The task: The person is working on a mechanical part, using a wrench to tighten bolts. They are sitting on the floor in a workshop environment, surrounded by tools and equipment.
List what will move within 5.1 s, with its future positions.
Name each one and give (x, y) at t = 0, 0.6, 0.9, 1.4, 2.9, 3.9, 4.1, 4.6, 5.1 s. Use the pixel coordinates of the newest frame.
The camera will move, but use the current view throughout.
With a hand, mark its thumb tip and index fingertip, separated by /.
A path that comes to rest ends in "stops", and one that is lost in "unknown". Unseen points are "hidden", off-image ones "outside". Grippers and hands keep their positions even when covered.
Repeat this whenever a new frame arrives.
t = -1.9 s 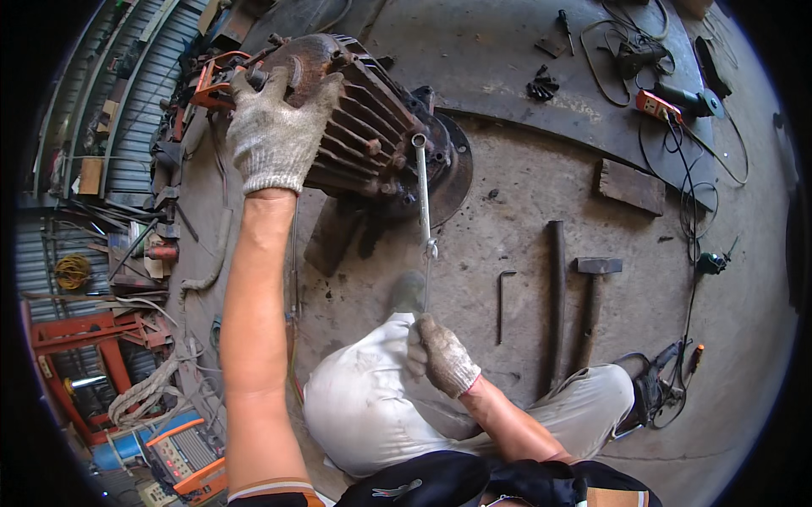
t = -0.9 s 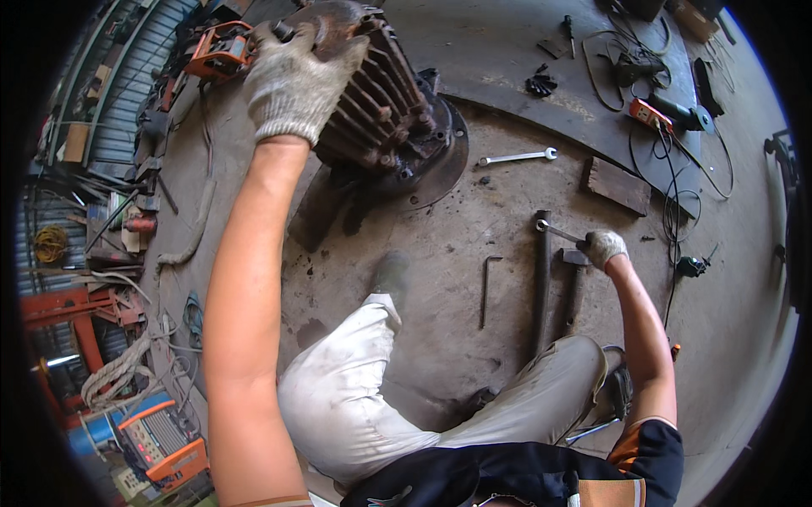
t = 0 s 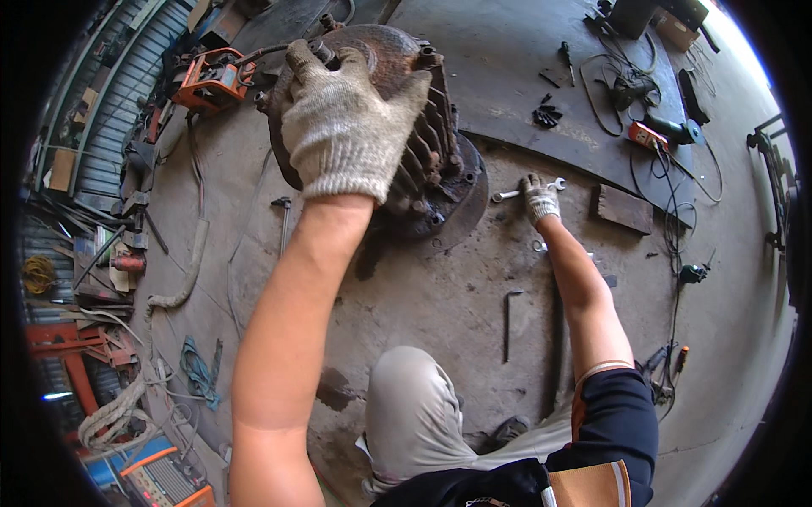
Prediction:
silver combination wrench: (528, 191) (468, 233) (418, 247) (411, 245) (460, 205) (460, 214) (465, 208) (468, 207) (462, 212)
left hand: (423, 83)/(353, 48) (425, 78)/(362, 52) (405, 61)/(356, 54) (389, 66)/(351, 60) (385, 64)/(350, 64) (376, 77)/(311, 63) (354, 97)/(311, 82) (344, 103)/(320, 83) (354, 97)/(322, 79)
right hand: (528, 191)/(525, 178) (484, 248)/(486, 247) (425, 245)/(415, 254) (405, 248)/(394, 260) (446, 188)/(436, 216) (446, 207)/(433, 233) (448, 212)/(435, 238) (447, 211)/(436, 239) (460, 213)/(448, 241)

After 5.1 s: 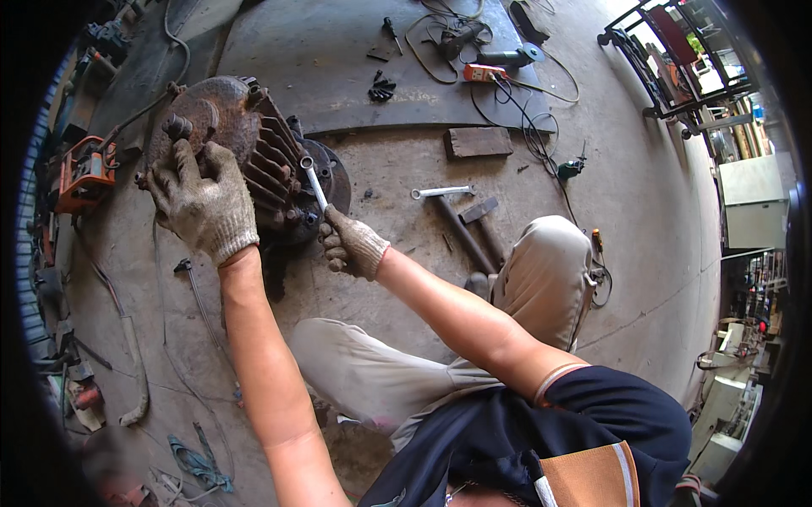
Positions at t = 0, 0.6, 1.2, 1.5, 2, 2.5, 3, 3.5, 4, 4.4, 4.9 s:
silver combination wrench: (322, 203) (318, 209) (320, 216) (333, 204) (339, 195) (353, 171) (351, 183) (367, 202) (417, 206) (390, 221) (337, 216)
left hand: (209, 148)/(180, 143) (193, 142)/(158, 167) (196, 135)/(168, 162) (193, 138)/(164, 169) (195, 140)/(169, 163) (194, 145)/(165, 164) (202, 135)/(175, 154) (208, 121)/(173, 153) (303, 145)/(240, 129) (406, 238)/(408, 239) (329, 216)/(357, 221)
right hand: (328, 205)/(328, 232) (319, 212)/(323, 244) (322, 223)/(330, 255) (338, 209)/(359, 235) (344, 200)/(372, 218) (369, 167)/(399, 179) (362, 186)/(384, 204) (373, 206)/(386, 229) (427, 192)/(421, 190) (419, 159)/(419, 158) (380, 242)/(391, 246)

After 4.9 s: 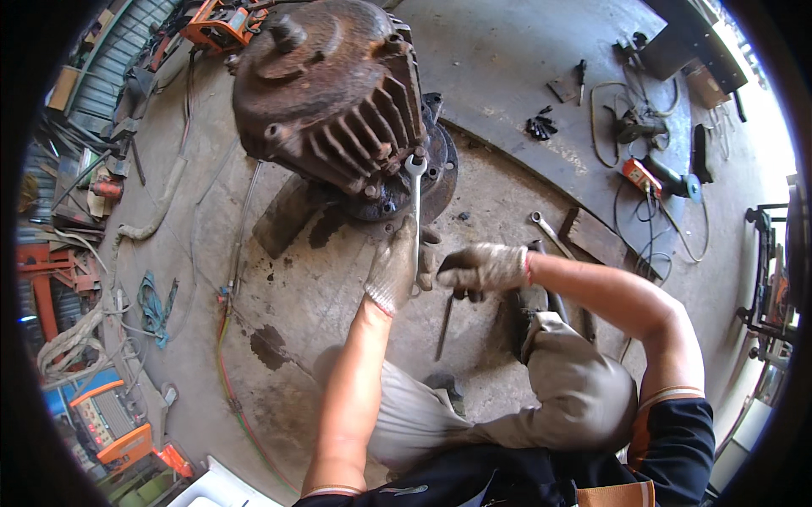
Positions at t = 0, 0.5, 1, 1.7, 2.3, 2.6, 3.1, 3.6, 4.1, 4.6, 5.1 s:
silver combination wrench: (416, 223) (405, 212) (412, 211) (409, 214) (407, 217) (417, 212) (424, 220) (427, 215) (421, 217) (410, 240) (432, 256)
left hand: (408, 218)/(432, 241) (400, 212)/(420, 242) (410, 213)/(430, 239) (362, 12)/(315, 0) (451, 164)/(412, 127) (365, 84)/(342, 23) (390, 108)/(343, 34) (377, 107)/(358, 27) (384, 107)/(335, 38) (350, 93)/(277, 52) (286, 168)/(199, 121)
right hand: (437, 279)/(446, 285) (415, 306)/(415, 323) (427, 260)/(413, 278) (405, 228)/(411, 269) (415, 227)/(418, 268) (414, 222)/(427, 261) (426, 230)/(436, 273) (430, 225)/(441, 265) (422, 227)/(432, 272) (412, 251)/(416, 292) (444, 261)/(462, 300)

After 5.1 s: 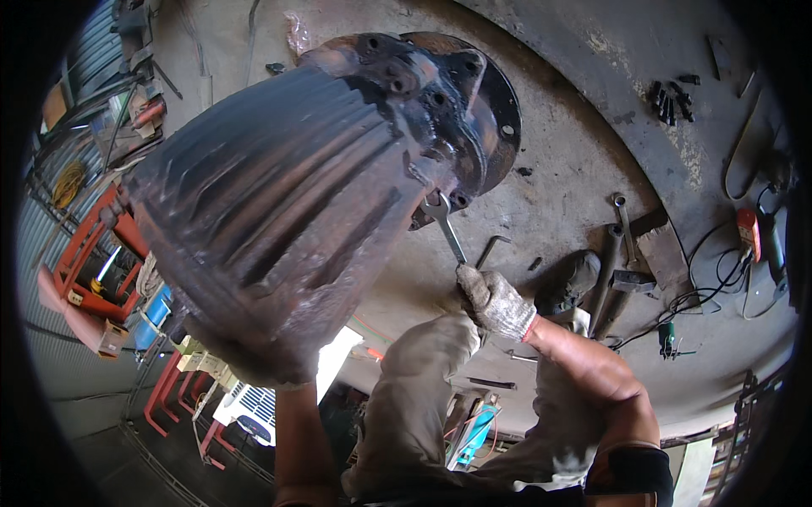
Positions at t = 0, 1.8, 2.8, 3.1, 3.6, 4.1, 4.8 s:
silver combination wrench: (458, 253) (419, 205) (466, 223) (485, 206) (473, 189) (468, 190) (482, 186)
left hand: (276, 335)/(196, 325) (273, 159)/(247, 97) (258, 169)/(264, 104) (212, 139)/(228, 84) (137, 130)/(184, 64) (206, 295)/(214, 259) (208, 258)/(227, 260)
right hand: (461, 276)/(470, 307) (412, 223)/(405, 226) (454, 239)/(462, 258) (476, 222)/(492, 255) (468, 207)/(473, 227) (465, 204)/(473, 235) (474, 205)/(491, 231)

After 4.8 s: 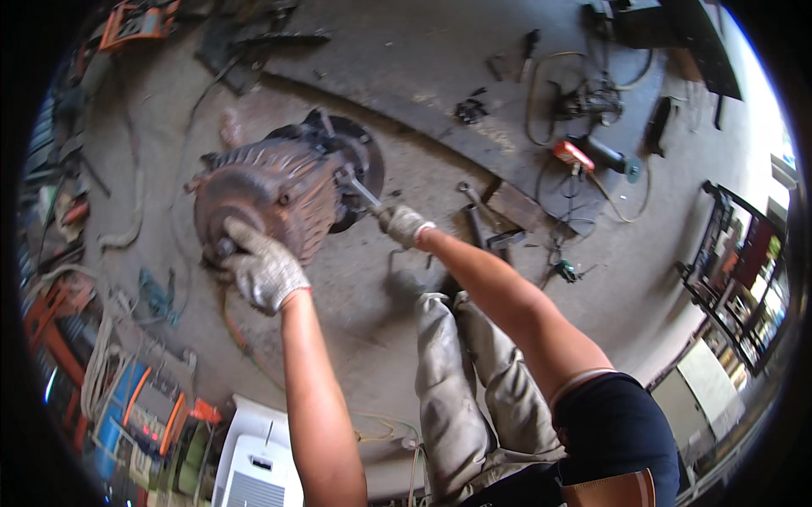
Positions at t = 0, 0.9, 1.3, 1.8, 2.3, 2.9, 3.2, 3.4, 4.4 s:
silver combination wrench: (372, 199) (384, 222) (401, 210) (394, 223) (376, 228) (373, 220) (382, 221) (390, 180) (372, 215)
left hand: (235, 217)/(224, 253) (252, 254)/(225, 268) (278, 266)/(219, 287) (236, 252)/(219, 266) (244, 264)/(228, 272) (240, 265)/(226, 272) (239, 265)/(231, 278) (251, 260)/(230, 268) (244, 244)/(224, 258)
right hand: (370, 209)/(386, 229) (384, 233)/(400, 254) (413, 221)/(420, 230) (401, 232)/(416, 244) (377, 235)/(392, 258) (371, 227)/(385, 252) (382, 237)/(397, 244) (397, 191)/(430, 201) (373, 226)/(381, 250)

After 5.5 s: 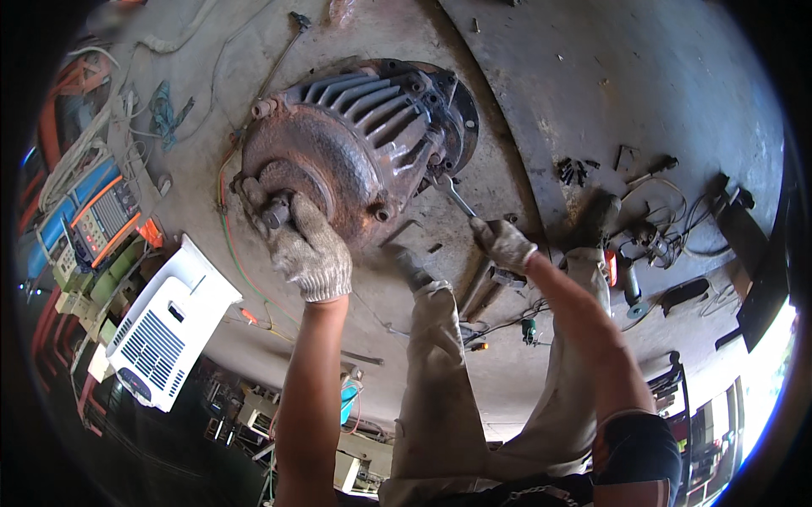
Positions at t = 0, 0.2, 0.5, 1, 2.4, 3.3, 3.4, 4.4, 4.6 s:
silver combination wrench: (467, 210) (443, 205) (438, 200) (445, 200) (450, 191) (489, 183) (474, 192) (449, 200) (452, 196)
left hand: (298, 197)/(290, 196) (300, 195)/(288, 189) (298, 192)/(286, 188) (295, 197)/(269, 187) (300, 186)/(287, 181) (304, 193)/(290, 188) (303, 189)/(273, 180) (298, 191)/(282, 189) (297, 194)/(284, 192)
right hand: (468, 222)/(480, 243) (442, 217)/(440, 243) (436, 208)/(433, 238) (440, 209)/(442, 234) (448, 202)/(449, 227) (493, 190)/(517, 214) (475, 204)/(486, 229) (448, 207)/(451, 235) (451, 204)/(457, 230)

